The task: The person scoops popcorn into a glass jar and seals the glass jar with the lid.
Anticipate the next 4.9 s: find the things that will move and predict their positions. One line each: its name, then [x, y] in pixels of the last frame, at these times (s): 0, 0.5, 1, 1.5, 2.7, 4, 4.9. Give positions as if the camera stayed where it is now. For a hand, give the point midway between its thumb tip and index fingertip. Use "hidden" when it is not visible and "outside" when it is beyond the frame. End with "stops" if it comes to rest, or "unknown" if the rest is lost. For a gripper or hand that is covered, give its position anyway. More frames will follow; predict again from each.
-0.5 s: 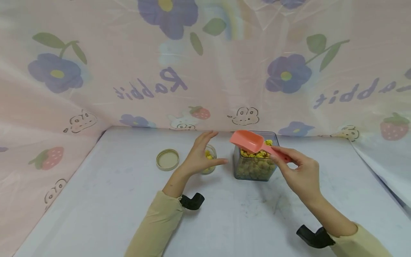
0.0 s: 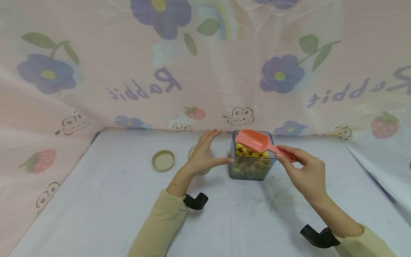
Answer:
pink plastic scoop: [259, 143] [265, 144] [267, 145] [268, 144] [264, 142] [253, 147] [258, 146]
left hand: [229, 146] [237, 146] [241, 142] [243, 142] unknown
right hand: [281, 152] [287, 153] [289, 152] [290, 148] [279, 139] [266, 145] [277, 144]

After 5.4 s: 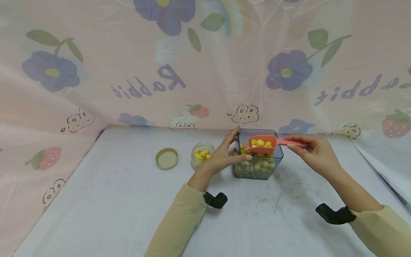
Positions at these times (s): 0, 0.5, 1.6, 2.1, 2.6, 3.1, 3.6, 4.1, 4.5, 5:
pink plastic scoop: [268, 144] [269, 143] [261, 143] [251, 145] [238, 148] [229, 152] [225, 155] [223, 157] [223, 156] [222, 153]
left hand: [247, 141] [247, 141] [229, 145] [219, 147] [212, 149] [207, 152] stops
right hand: [289, 142] [291, 143] [284, 145] [275, 147] [260, 153] [249, 157] [241, 162] [239, 164] [237, 161] [236, 157]

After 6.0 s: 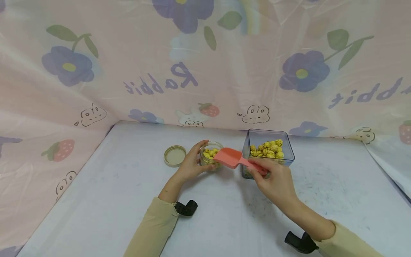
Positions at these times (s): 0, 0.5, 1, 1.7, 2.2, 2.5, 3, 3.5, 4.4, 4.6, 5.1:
pink plastic scoop: [234, 158] [238, 152] [246, 147] [258, 144] [266, 144] [270, 144] [275, 145] [280, 148] stops
left hand: [213, 154] [213, 154] [217, 151] [230, 146] [237, 143] [242, 144] [249, 144] [255, 142] [258, 141] stops
right hand: [251, 166] [258, 161] [268, 157] [281, 155] [289, 155] [293, 155] [299, 156] [305, 155] [306, 153] [306, 152] [303, 152]

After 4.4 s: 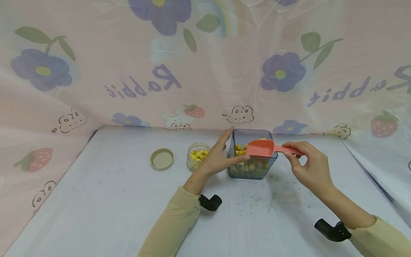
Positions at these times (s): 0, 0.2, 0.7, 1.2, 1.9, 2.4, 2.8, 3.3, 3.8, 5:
pink plastic scoop: [266, 148] [266, 149] [266, 149] [263, 148] [253, 148] [252, 152] [254, 149] [257, 148] [258, 147] [259, 141]
right hand: [288, 150] [288, 150] [285, 149] [280, 147] [264, 146] [265, 151] [267, 149] [274, 146] [277, 144] [281, 142]

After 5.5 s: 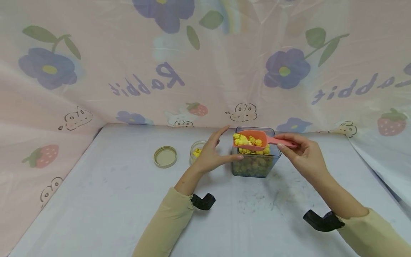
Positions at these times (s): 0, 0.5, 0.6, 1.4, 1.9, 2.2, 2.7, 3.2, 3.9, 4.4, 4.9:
pink plastic scoop: [258, 141] [248, 144] [247, 144] [229, 148] [223, 150] [220, 150] [219, 152] [218, 154] [217, 152] [218, 151] [221, 152]
left hand: [237, 141] [226, 143] [224, 143] [210, 147] [203, 149] [202, 150] stops
right hand: [279, 142] [270, 146] [268, 146] [250, 153] [240, 155] [237, 157] [235, 159] [233, 160] [230, 157] [231, 154] [234, 155]

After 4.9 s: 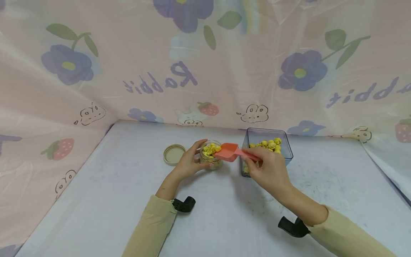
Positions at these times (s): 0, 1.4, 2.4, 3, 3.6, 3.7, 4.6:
pink plastic scoop: [232, 152] [242, 141] [259, 137] [268, 138] [272, 141] [272, 141] [268, 146]
right hand: [245, 156] [261, 145] [279, 143] [288, 146] [293, 149] [292, 149] [285, 150]

